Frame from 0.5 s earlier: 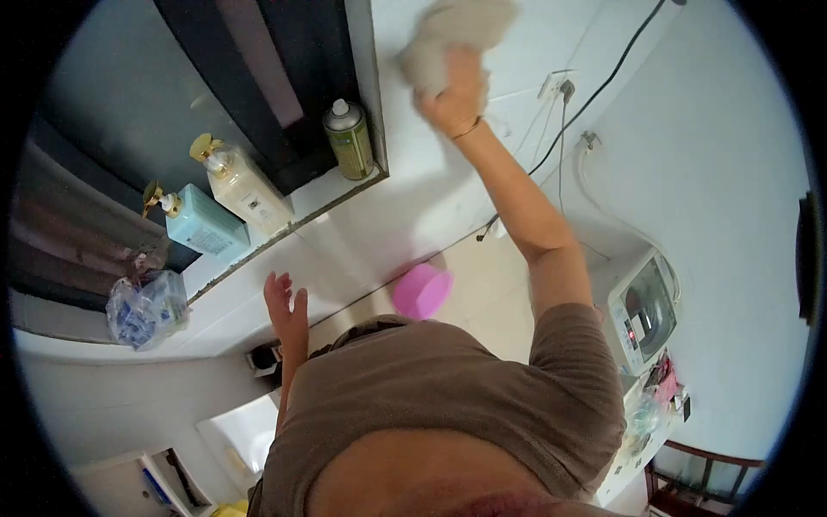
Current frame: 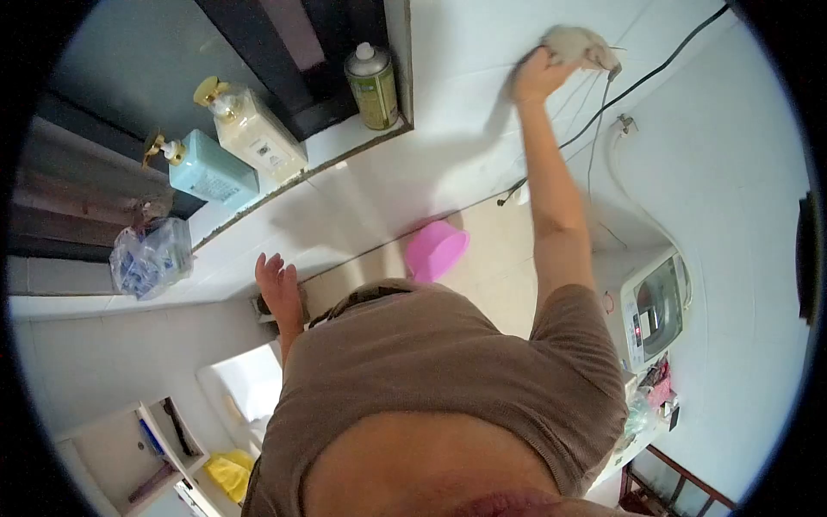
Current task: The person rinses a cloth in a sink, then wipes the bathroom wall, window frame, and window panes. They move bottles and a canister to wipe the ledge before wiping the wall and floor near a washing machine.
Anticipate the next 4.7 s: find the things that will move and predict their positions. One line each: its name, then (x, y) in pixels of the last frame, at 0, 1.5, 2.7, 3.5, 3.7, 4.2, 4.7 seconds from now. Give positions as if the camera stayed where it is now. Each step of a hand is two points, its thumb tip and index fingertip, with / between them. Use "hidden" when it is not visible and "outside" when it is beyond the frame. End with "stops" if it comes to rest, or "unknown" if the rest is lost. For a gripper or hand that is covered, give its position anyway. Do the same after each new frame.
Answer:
beige cleaning cloth: (578, 48) (469, 185) (475, 216) (465, 204) (475, 165) (412, 97) (451, 77)
left hand: (290, 264)/(264, 249) (432, 102)/(436, 108) (422, 80)/(436, 99) (420, 80)/(437, 101) (423, 105)/(431, 121) (296, 257)/(302, 259) (286, 293)/(292, 294)
right hand: (544, 48)/(574, 42) (469, 200)/(472, 177) (473, 222)/(476, 203) (461, 212)/(467, 190) (478, 170)/(486, 151) (394, 119)/(403, 95) (448, 80)/(460, 58)

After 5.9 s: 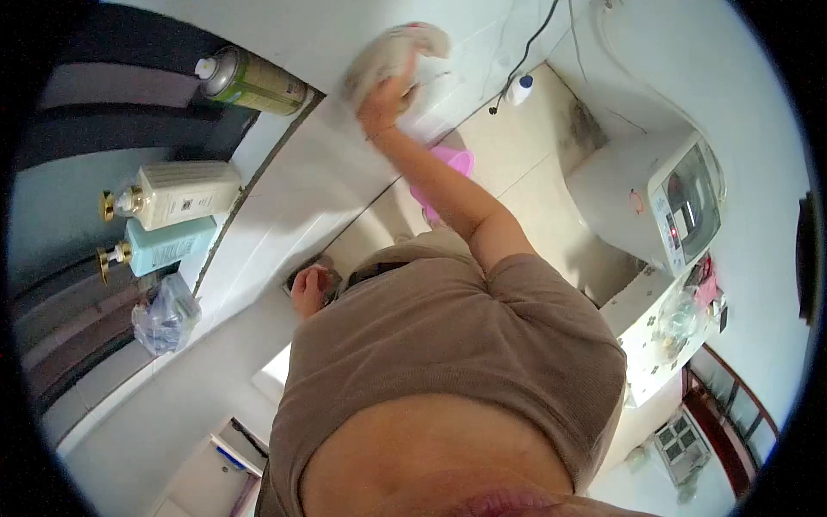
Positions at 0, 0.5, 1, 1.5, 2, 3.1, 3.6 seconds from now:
beige cleaning cloth: (392, 58) (419, 79) (355, 152) (389, 141) (514, 41) (469, 91) (461, 121)
left hand: (310, 267)/(316, 266) (310, 258)/(317, 257) (336, 152)/(357, 140) (383, 126)/(391, 121) (504, 36)/(499, 34) (476, 93)/(468, 88) (467, 123)/(459, 117)
right hand: (394, 56)/(413, 38) (416, 77)/(425, 75) (368, 182)/(365, 157) (552, 246)/(550, 243) (585, 242)/(583, 240) (567, 255)/(567, 259) (532, 234)/(528, 228)

